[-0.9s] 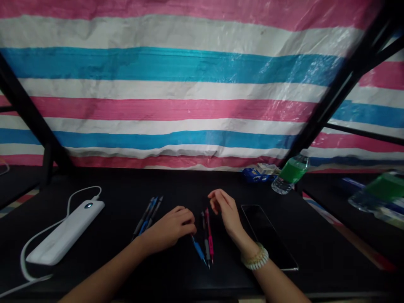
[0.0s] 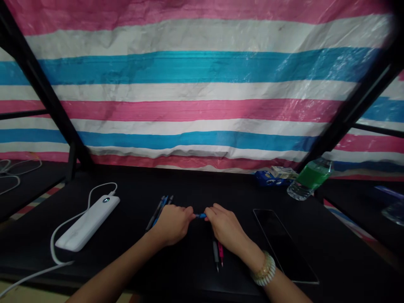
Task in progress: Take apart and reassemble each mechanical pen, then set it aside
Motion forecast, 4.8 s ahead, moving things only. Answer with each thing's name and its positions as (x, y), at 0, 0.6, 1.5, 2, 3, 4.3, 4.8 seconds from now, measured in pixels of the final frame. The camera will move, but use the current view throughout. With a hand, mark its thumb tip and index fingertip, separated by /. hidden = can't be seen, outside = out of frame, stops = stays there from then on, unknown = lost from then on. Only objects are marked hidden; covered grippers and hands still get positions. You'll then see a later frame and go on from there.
red pen with blue grip: (195, 216) (195, 213) (198, 213) (196, 216) (195, 210) (196, 208) (198, 201)
left hand: (192, 215)/(188, 219) (194, 213)/(191, 215) (199, 214)/(198, 210) (196, 216)/(191, 218) (192, 209)/(190, 211) (188, 209)/(191, 208) (183, 201)/(187, 199)
right hand: (211, 215)/(208, 223) (205, 214)/(205, 214) (208, 216)/(204, 220) (208, 216)/(205, 220) (207, 205)/(209, 219) (208, 205)/(209, 213) (220, 203)/(220, 204)

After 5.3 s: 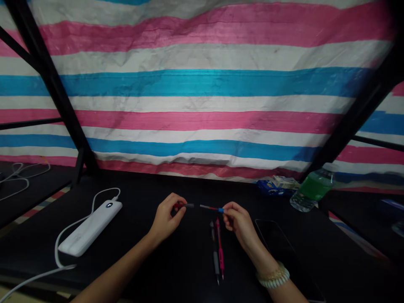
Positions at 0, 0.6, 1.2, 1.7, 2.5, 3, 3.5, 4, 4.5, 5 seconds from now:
red pen with blue grip: (203, 207) (199, 210) (198, 214) (197, 212) (195, 211) (197, 216) (196, 217) (194, 213) (181, 216) (177, 219)
left hand: (183, 206)/(187, 206) (187, 209)/(190, 210) (192, 216)/(196, 215) (189, 211)/(193, 212) (189, 211)/(193, 212) (190, 213)/(195, 214) (187, 213)/(193, 214) (191, 212)/(187, 195) (185, 203)/(182, 186) (184, 205)/(184, 190)
right hand: (224, 211)/(226, 211) (220, 210)/(222, 211) (210, 214)/(211, 220) (213, 211)/(213, 218) (210, 217)/(209, 214) (213, 213)/(216, 229) (210, 218)/(220, 234) (211, 216)/(214, 237) (208, 216)/(198, 216) (208, 217)/(199, 219)

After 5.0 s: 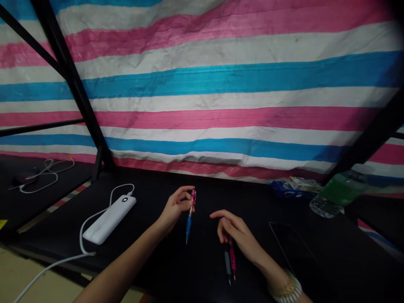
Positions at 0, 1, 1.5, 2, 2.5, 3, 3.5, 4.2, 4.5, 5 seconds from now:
red pen with blue grip: (190, 216) (182, 217) (181, 216) stops
black pen with gray grip: (227, 259) (227, 259) (227, 259) (226, 253) (218, 236) (210, 221) (210, 223) (206, 219) (206, 218) (207, 216)
left hand: (195, 203)/(194, 189) (189, 206)/(194, 193) (185, 208)/(191, 201) (221, 252)/(232, 253) (214, 231)/(220, 234) (212, 221)/(208, 217) (208, 222)/(202, 229) (205, 220)/(200, 222) (205, 219)/(200, 221) (201, 218)/(202, 216)
right hand: (219, 216)/(210, 218) (218, 219)/(211, 219) (228, 210)/(220, 212) (242, 199)/(238, 213) (227, 207)/(222, 210) (223, 223)/(218, 230) (224, 224)/(219, 231) (219, 219)/(219, 227) (220, 218)/(219, 227) (220, 216)/(219, 221)

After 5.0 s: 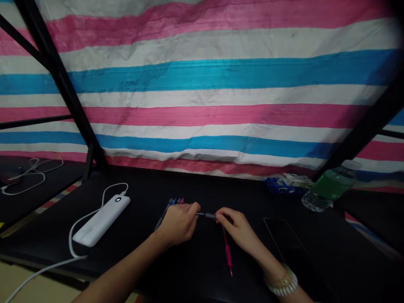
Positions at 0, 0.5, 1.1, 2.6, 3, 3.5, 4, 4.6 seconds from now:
black pen with gray grip: (203, 215) (206, 212) (208, 203) (207, 208) (206, 208) (206, 211) (205, 210) (205, 214)
left hand: (196, 216)/(198, 214) (195, 209)/(199, 211) (188, 201)/(196, 198) (197, 209)/(202, 206) (195, 207)/(202, 206) (196, 208)/(204, 209) (195, 208)/(204, 207) (197, 211)/(205, 211)
right hand: (216, 214)/(214, 219) (218, 216)/(218, 213) (232, 209)/(233, 210) (218, 213)/(217, 211) (219, 212)/(219, 204) (220, 210)/(219, 219) (219, 213)/(218, 215) (218, 210)/(228, 227)

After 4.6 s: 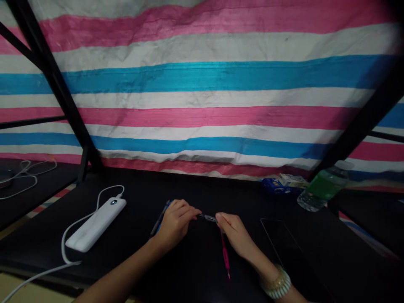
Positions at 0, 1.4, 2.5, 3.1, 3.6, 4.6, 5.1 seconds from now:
black pen with gray grip: (203, 216) (191, 223) (181, 214) (180, 224) (184, 208) stops
pink pen: (225, 250) (225, 250) (225, 250) (225, 250) (222, 256) (207, 219) (204, 226)
left hand: (195, 213)/(203, 213) (193, 204)/(187, 195) (185, 194)/(180, 187) (184, 203)/(187, 195) (224, 251)/(224, 253) (204, 221)/(207, 216) (201, 224)/(197, 228)
right hand: (216, 212)/(225, 229) (220, 207)/(211, 221) (220, 207)/(213, 221) (225, 203)/(218, 215) (239, 197)/(232, 207) (215, 222)/(211, 227) (217, 226)/(214, 231)

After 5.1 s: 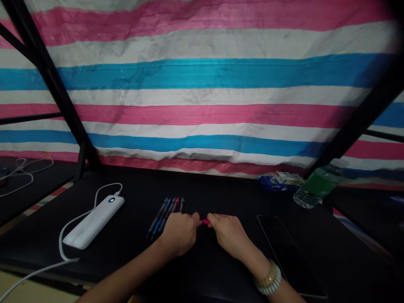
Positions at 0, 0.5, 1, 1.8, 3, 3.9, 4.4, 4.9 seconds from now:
pink pen: (201, 222) (201, 220) (199, 218) (200, 216) (208, 208) (207, 208) (204, 211) (201, 206)
left hand: (199, 221)/(194, 225) (197, 217)/(193, 224) (195, 217)/(193, 220) (197, 216)/(193, 220) (188, 209)/(195, 208) (192, 208)/(196, 205) (193, 209)/(198, 209) (191, 207)/(195, 206)
right hand: (215, 223)/(211, 228) (212, 218)/(204, 217) (211, 212)/(211, 225) (209, 213)/(213, 224) (229, 210)/(229, 209) (223, 208)/(226, 208) (218, 205)/(216, 215) (216, 208)/(216, 201)

